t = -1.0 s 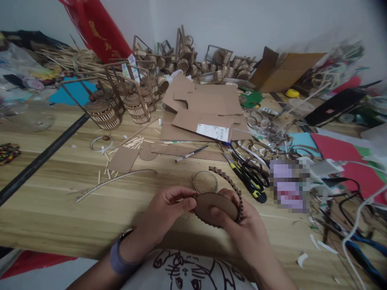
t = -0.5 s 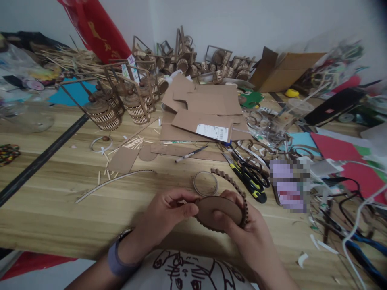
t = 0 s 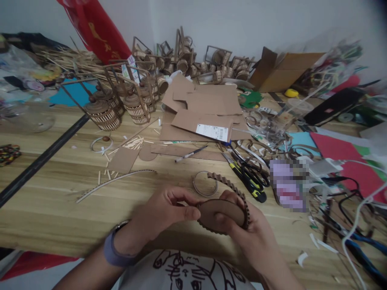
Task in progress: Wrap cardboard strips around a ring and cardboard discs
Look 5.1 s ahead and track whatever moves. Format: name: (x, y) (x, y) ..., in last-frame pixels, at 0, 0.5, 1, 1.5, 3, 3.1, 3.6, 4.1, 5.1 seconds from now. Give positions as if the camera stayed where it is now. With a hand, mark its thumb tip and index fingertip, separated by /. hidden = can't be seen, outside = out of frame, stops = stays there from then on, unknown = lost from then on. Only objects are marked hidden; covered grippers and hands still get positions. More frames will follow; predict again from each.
brown cardboard disc: (221, 216) (223, 192) (209, 190) (205, 191) (205, 198) (205, 198) (205, 202) (202, 204) (194, 209)
corrugated cardboard strip: (247, 224) (243, 208) (225, 204) (218, 204) (216, 211) (216, 211) (212, 217) (208, 219) (194, 205)
left hand: (204, 215)/(202, 206) (209, 195)/(199, 168) (210, 190)/(200, 168) (207, 194)/(200, 172) (213, 204)/(215, 193) (214, 206)/(216, 194) (213, 211)/(213, 199) (208, 214)/(206, 200) (211, 215)/(206, 216)
right hand: (215, 213)/(219, 215) (223, 190)/(224, 193) (219, 191)/(216, 186) (236, 194)/(235, 190) (226, 203)/(229, 199) (226, 204)/(228, 200) (222, 209)/(225, 211) (222, 202)/(221, 198) (217, 212)/(215, 208)

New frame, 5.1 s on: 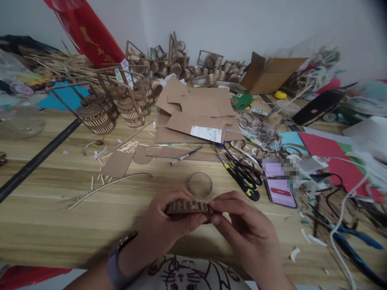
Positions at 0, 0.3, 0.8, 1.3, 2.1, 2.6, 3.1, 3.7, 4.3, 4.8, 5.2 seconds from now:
brown cardboard disc: (188, 210) (187, 211) (192, 220) (188, 226) (192, 214) (188, 222) (186, 220) (188, 220) (180, 224) (181, 216) (177, 205)
corrugated cardboard strip: (188, 207) (187, 207) (191, 242) (187, 252) (189, 210) (189, 220) (204, 233) (208, 223) (202, 222) (202, 214) (187, 221)
left hand: (205, 215)/(199, 217) (206, 215)/(201, 214) (205, 212)/(195, 201) (204, 219)/(198, 207) (202, 216)/(193, 219) (200, 218)/(200, 221) unknown
right hand: (211, 212)/(208, 209) (212, 214)/(206, 218) (216, 203)/(209, 208) (214, 215)/(206, 216) (212, 208)/(211, 215) (212, 211)/(209, 210) (221, 220)/(208, 215) (216, 213)/(212, 220) (211, 214)/(208, 223) (206, 207)/(204, 212) (196, 194)/(203, 200)

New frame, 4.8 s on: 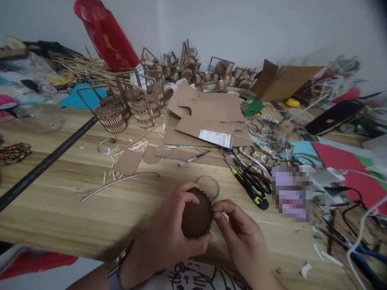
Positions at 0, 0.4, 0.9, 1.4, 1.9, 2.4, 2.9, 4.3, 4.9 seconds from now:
brown cardboard disc: (196, 213) (191, 203) (174, 186) stops
corrugated cardboard strip: (212, 216) (196, 222) (174, 200) (171, 177) stops
brown cardboard disc: (151, 155) (151, 155) (154, 155) (151, 155) (199, 212) stops
corrugated cardboard strip: (119, 180) (119, 180) (119, 180) (119, 180) (113, 180) (199, 199) (237, 204) (248, 221) (221, 219)
thin tape ring: (207, 188) (207, 188) (207, 188) (212, 180) (209, 165) stops
white tape backing strip: hidden hidden hidden hidden hidden (197, 197) (234, 205) (257, 231) (261, 230)
left hand: (200, 230)/(199, 204) (205, 228)/(198, 189) (156, 163)/(153, 154) (149, 166)/(146, 156) (150, 176)/(153, 174) (187, 197)/(189, 204) (182, 201)/(180, 212) (199, 207)/(198, 211) (200, 215)/(198, 220)
right hand: (215, 210)/(212, 215) (205, 196)/(211, 203) (191, 185)/(192, 188) (212, 191)/(213, 195) (209, 184)/(206, 180) (206, 192)/(203, 200) (294, 204)/(275, 208) (206, 210)/(201, 210) (207, 211)/(204, 221)

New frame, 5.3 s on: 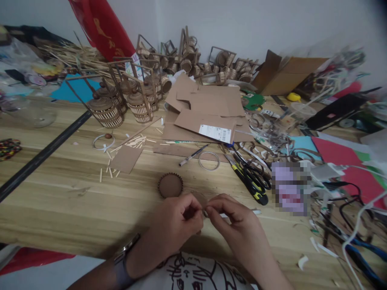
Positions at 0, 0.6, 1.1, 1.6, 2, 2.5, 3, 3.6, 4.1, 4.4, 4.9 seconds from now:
corrugated cardboard strip: (225, 216) (224, 214) (241, 208) (224, 222) (233, 196) (223, 202) (234, 206) (260, 208) (258, 214) (259, 213) (234, 215)
white tape backing strip: (256, 212) (256, 213) (248, 207) (228, 208) (247, 195) (306, 217) (258, 214) (228, 211) (173, 150) (168, 151) (168, 151)
left hand: (199, 213)/(200, 219) (201, 212)/(202, 219) (201, 214)/(203, 221) (194, 205)/(190, 207) (184, 200)/(176, 205) (172, 197)/(161, 197) (182, 197)/(172, 197) (208, 210)/(204, 195) (175, 173)/(175, 155) (198, 217)/(196, 197) (193, 196)/(198, 194)
right hand: (210, 208)/(205, 216) (213, 209)/(207, 216) (214, 213)/(209, 222) (237, 199)/(235, 202) (278, 202)/(278, 203) (329, 221)/(315, 217) (265, 224)/(269, 206) (254, 211)/(252, 205) (254, 216)/(249, 208) (254, 216)/(247, 206) (217, 211)/(216, 211)

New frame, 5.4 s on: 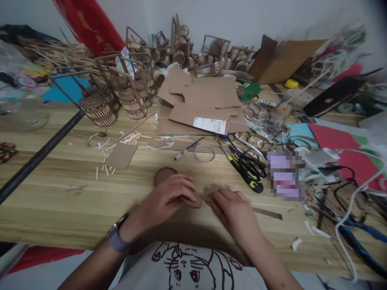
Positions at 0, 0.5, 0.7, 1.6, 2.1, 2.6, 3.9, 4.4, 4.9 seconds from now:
brown cardboard disc: (191, 197) (181, 187) (185, 190) (187, 191) (188, 191) (189, 191) hidden hidden hidden
left hand: (187, 195)/(196, 203) (182, 187)/(186, 188) (185, 189)/(189, 189) (186, 191)/(192, 191) (187, 191)/(192, 191) (187, 192)/(193, 193) (196, 195)/(203, 202) (206, 200)/(212, 202) (205, 201)/(209, 204)
right hand: (211, 199)/(210, 200) (213, 199)/(212, 199) (212, 199)/(212, 201) (211, 200)/(211, 201) (212, 201)/(211, 201) (212, 201)/(211, 201) (213, 199)/(213, 203) (220, 203)/(212, 184) unknown

